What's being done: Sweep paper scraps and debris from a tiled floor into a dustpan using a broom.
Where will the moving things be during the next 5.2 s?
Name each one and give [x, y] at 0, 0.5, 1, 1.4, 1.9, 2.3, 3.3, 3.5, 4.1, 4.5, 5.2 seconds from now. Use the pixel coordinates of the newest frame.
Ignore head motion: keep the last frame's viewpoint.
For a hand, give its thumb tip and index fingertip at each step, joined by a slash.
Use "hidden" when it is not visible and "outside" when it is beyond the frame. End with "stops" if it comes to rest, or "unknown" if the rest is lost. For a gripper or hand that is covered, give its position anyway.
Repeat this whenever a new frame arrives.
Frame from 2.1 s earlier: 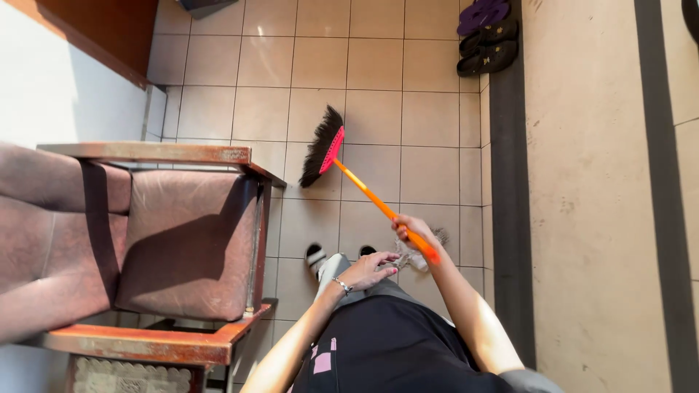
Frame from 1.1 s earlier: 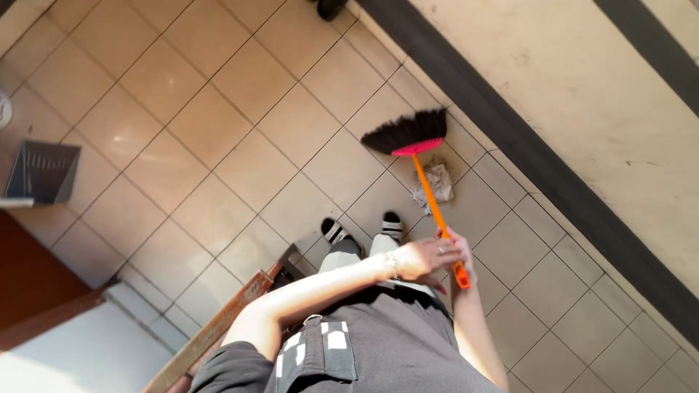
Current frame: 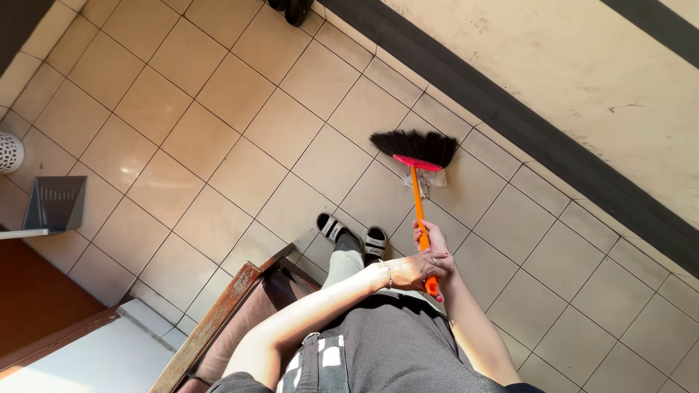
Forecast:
orange-handled broom with black bristles: [418, 203] [442, 182] [423, 211] [464, 222] [466, 216] [456, 213] [451, 212] [433, 185] [429, 218] [378, 187] [411, 194]
pile of paper scraps and debris: [424, 179] [424, 179] [424, 179] [424, 179] [424, 179] [419, 166] [405, 161] [405, 161] [409, 166] [381, 146] [381, 146]
left hand: [434, 299]/[436, 282] [443, 282]/[437, 264] [433, 309]/[428, 295] [432, 327]/[441, 315] [461, 298]/[483, 287] [474, 328]/[496, 318] [405, 267]/[412, 257] [414, 272]/[422, 262] [377, 259]/[382, 247] [404, 269]/[418, 251] [407, 278]/[423, 262]
right hand: [422, 218]/[416, 221] [436, 200]/[432, 204] [421, 230]/[417, 232] [460, 235]/[449, 234] [463, 224]/[464, 229] [459, 230]/[459, 237] [461, 243]/[457, 240] [433, 212]/[432, 211] [432, 239]/[430, 239] [391, 222]/[393, 214] [423, 224]/[424, 212]

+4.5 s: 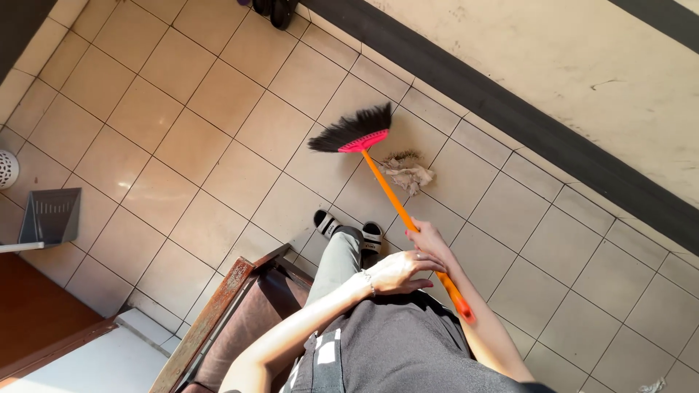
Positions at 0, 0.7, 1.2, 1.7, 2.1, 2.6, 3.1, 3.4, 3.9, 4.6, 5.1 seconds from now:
orange-handled broom with black bristles: [392, 199] [426, 204] [446, 200] [478, 206] [464, 220] [461, 193] [477, 211] [477, 191] [468, 206] [420, 205] [367, 176]
pile of paper scraps and debris: [407, 172] [407, 172] [393, 167] [387, 160] [394, 168] [407, 164] stops
left hand: [429, 287]/[442, 269] [433, 297]/[448, 280] [431, 285]/[442, 274] [431, 279]/[442, 268] [432, 278]/[444, 267] [431, 277]/[442, 266] [428, 274]/[439, 263] [430, 274]/[440, 263] [439, 289]/[465, 264] [415, 314]/[419, 291] [408, 311]/[416, 293]
right hand: [408, 233]/[409, 224] [440, 234]/[440, 222] [451, 218]/[450, 219] [484, 231]/[481, 229] [481, 244]/[477, 242] [462, 210]/[461, 210] [494, 241]/[492, 234] [476, 211]/[474, 212] [475, 231]/[470, 229] [441, 203]/[433, 211] [402, 170]/[404, 176]

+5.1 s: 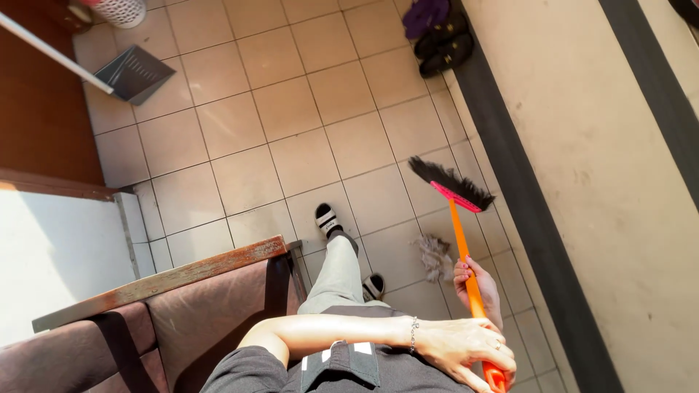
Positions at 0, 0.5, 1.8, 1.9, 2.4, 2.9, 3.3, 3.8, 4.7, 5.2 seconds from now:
orange-handled broom with black bristles: [463, 250] [410, 223] outside outside outside outside outside [109, 44] [235, 112] [260, 138]
gray dustpan with long white handle: [133, 75] [133, 75] [133, 75] [133, 75] [133, 75] outside outside outside [244, 62] [294, 101]
left hand: outside/[502, 388] [518, 341]/[538, 330] outside outside outside outside outside outside [236, 61]/[238, 56] [289, 99]/[293, 95]
right hand: [467, 258]/[466, 264] [433, 221]/[429, 228] outside outside outside outside outside [106, 54]/[108, 58] [211, 110]/[226, 120] [238, 125]/[247, 139]

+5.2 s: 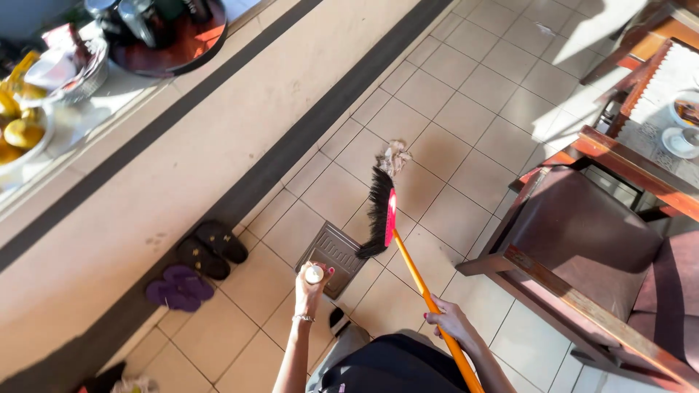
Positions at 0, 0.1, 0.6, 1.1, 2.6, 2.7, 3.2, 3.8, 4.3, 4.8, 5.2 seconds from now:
orange-handled broom with black bristles: [416, 275] [413, 264] [429, 220] [454, 144] [455, 87] [458, 77] [442, 85] [430, 93] [416, 104] [411, 114] [421, 104]
gray dustpan with long white handle: [330, 261] [326, 236] [351, 174] [363, 106] [362, 62] [361, 64] [368, 73] [369, 69] [364, 70] [360, 72] [358, 75]
pile of paper scraps and debris: [394, 157] [394, 157] [394, 157] [394, 157] [394, 157] [394, 157] [394, 157] [409, 75] [398, 80] [390, 89] [383, 74]
left hand: [331, 270]/[321, 270] [330, 249]/[320, 248] [343, 174]/[335, 172] [352, 107]/[345, 107] [366, 66]/[361, 61] [365, 69]/[361, 64] [366, 76]/[363, 70] [370, 72]/[367, 67] [368, 74]/[364, 68] stops
right hand: [427, 318]/[431, 293] [421, 308]/[429, 286] [427, 250]/[439, 239] [448, 165]/[462, 160] [437, 103]/[453, 107] [441, 93]/[457, 97] [433, 103]/[436, 107] [424, 114]/[430, 114] [416, 128]/[421, 127] [423, 139]/[422, 135] [435, 128]/[441, 123]

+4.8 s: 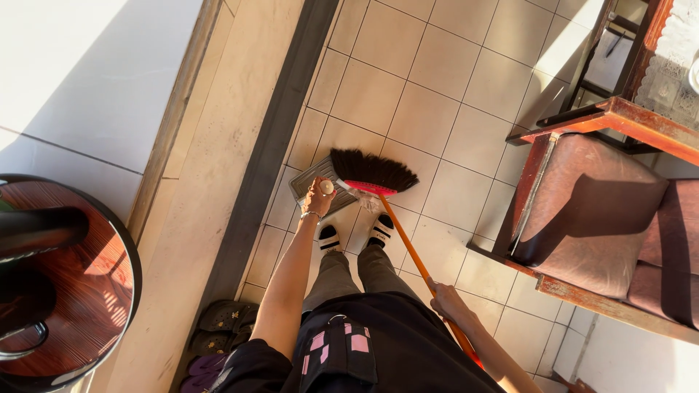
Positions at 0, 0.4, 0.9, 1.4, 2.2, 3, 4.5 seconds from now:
orange-handled broom with black bristles: [408, 245] [423, 251] [431, 185] [411, 232] [439, 208] [399, 221] [404, 250]
pile of paper scraps and debris: [368, 198] [360, 199] [359, 192] [358, 202] [356, 202] [356, 189] [354, 200]
left hand: [336, 191]/[327, 182] [336, 195]/[327, 185] [334, 200]/[322, 191] [335, 200]/[323, 191] [330, 200]/[319, 191] [324, 191]/[313, 182] [312, 188]/[301, 180]
right hand: [437, 299]/[430, 276] [456, 312]/[456, 284] [446, 235]/[451, 214] [439, 280]/[437, 258] [461, 263]/[470, 238] [428, 273]/[425, 249] [435, 293]/[431, 277]

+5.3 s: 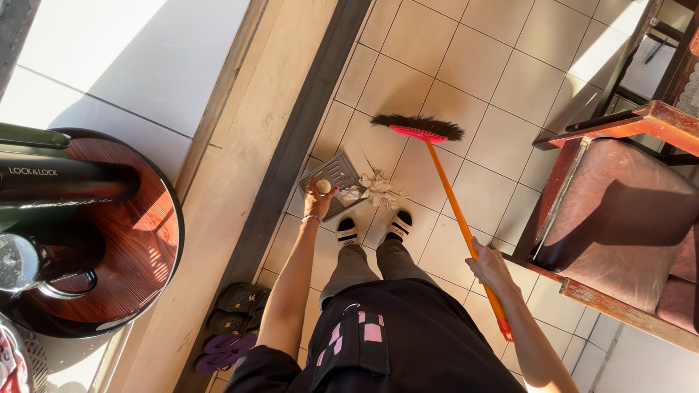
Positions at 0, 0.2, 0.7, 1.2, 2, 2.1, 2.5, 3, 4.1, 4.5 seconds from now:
orange-handled broom with black bristles: [454, 204] [442, 214] [430, 253] [443, 208] [438, 236] [441, 223] [425, 226] [436, 253] [472, 316] [458, 312]
gray dustpan with long white handle: [332, 187] [331, 188] [326, 185] [327, 186] [326, 186] [328, 186] [331, 188] [335, 185] [346, 202] [344, 224]
pile of paper scraps and debris: [374, 189] [374, 189] [368, 198] [366, 194] [366, 194] [366, 194] [371, 193] [372, 192] [379, 206] [379, 206]
left hand: [338, 188]/[324, 182] [341, 183]/[325, 175] [338, 179]/[322, 174] [338, 181]/[323, 176] [336, 182]/[321, 177] [337, 182]/[322, 177] [338, 185]/[322, 178] [338, 182]/[323, 176] [336, 192]/[327, 185] [337, 204]/[327, 195]
right hand: [466, 260]/[476, 237] [462, 270]/[465, 247] [475, 315]/[464, 285] [461, 264]/[463, 238] [470, 303]/[472, 275] [465, 286]/[470, 261] [458, 282]/[453, 257] [468, 323]/[468, 297] [466, 368]/[466, 368] [456, 363]/[459, 355]

